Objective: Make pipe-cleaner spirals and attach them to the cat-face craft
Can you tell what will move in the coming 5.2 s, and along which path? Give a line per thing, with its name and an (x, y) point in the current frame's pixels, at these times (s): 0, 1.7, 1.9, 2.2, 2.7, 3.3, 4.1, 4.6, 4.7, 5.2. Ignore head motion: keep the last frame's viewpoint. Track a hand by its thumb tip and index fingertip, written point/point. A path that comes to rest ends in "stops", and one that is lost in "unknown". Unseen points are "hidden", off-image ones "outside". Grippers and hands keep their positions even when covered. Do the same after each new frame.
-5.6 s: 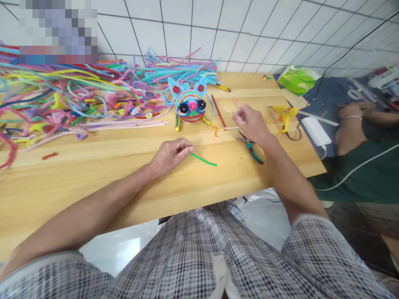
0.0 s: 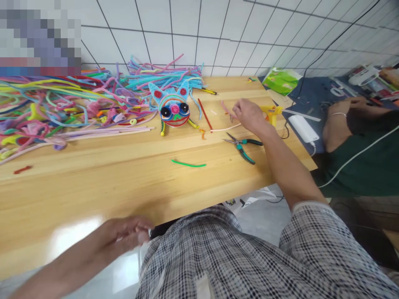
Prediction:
green pipe cleaner: (189, 164) (179, 164) (175, 162) (186, 164) (185, 160) (183, 157) (183, 158) (183, 153) (188, 158) (184, 157)
right hand: (236, 104)/(236, 109) (180, 159)/(182, 160) (178, 162)/(180, 161) (180, 157)/(182, 156) (196, 149)/(204, 151) (186, 155)/(188, 157) (184, 155)/(181, 159) (183, 154)/(184, 156) (179, 153)/(183, 156) (186, 156)/(185, 160)

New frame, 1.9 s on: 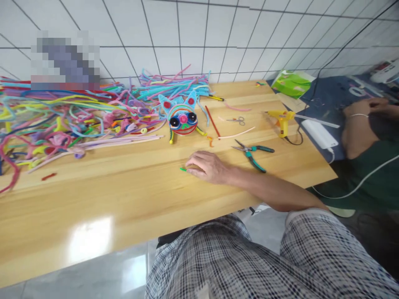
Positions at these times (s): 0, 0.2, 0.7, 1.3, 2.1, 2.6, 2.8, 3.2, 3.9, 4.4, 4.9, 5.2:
green pipe cleaner: (184, 169) (194, 171) (193, 167) (191, 163) (191, 165) (191, 160) (196, 166) (192, 164) (193, 167) (196, 171) (193, 165) (194, 174)
right hand: (187, 170)/(188, 169) (189, 165)/(190, 164) (205, 157)/(212, 160) (194, 162)/(196, 164) (192, 163)/(190, 166) (191, 162)/(192, 164) (188, 161)/(192, 164) (194, 164)/(193, 168) (177, 155)/(186, 158) (178, 159)/(190, 166) (182, 161)/(187, 166) (175, 160)/(188, 168)

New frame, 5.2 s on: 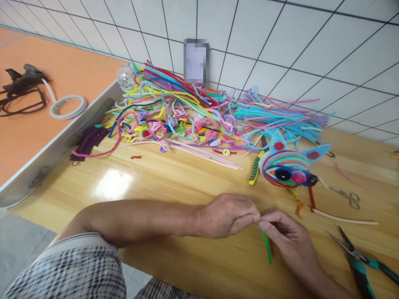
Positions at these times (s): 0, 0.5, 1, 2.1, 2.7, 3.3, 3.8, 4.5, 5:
green pipe cleaner: (266, 243) (265, 245) (276, 256) (263, 246) (264, 251) (283, 262) (302, 263) (292, 254) (274, 240)
left hand: (260, 221)/(255, 226) (269, 224)/(263, 229) (262, 225)/(257, 227) (270, 222)/(259, 221) (270, 228)/(260, 226) (282, 239)/(262, 222) (328, 254)/(282, 222) (303, 244)/(275, 220) (304, 238)/(270, 217)
right hand: (258, 219)/(261, 230) (262, 224)/(262, 233) (261, 225)/(267, 239) (262, 221)/(266, 237) (261, 223)/(265, 238) (276, 239)/(269, 234) (301, 242)/(285, 229) (285, 233)/(274, 225) (276, 230)/(268, 224)

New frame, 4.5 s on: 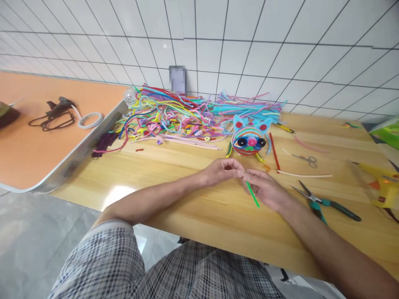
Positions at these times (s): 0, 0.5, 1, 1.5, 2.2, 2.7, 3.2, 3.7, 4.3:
green pipe cleaner: (251, 191) (239, 185) (248, 189) (249, 186) (248, 187) (242, 187) (247, 187) (251, 187) (247, 187)

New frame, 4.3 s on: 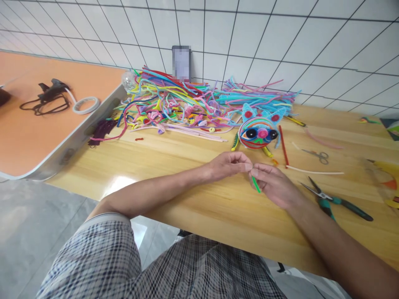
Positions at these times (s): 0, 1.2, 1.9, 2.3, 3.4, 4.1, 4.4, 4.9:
green pipe cleaner: (255, 182) (251, 174) (253, 174) (251, 175) (253, 177) (252, 171) (249, 169) (249, 168)
right hand: (248, 170)/(254, 179) (249, 169)/(246, 175) (249, 170)/(251, 177) (246, 170)/(250, 178) (248, 172)/(251, 179) (248, 169)/(251, 174) (244, 169)/(248, 173) (247, 171)/(252, 175)

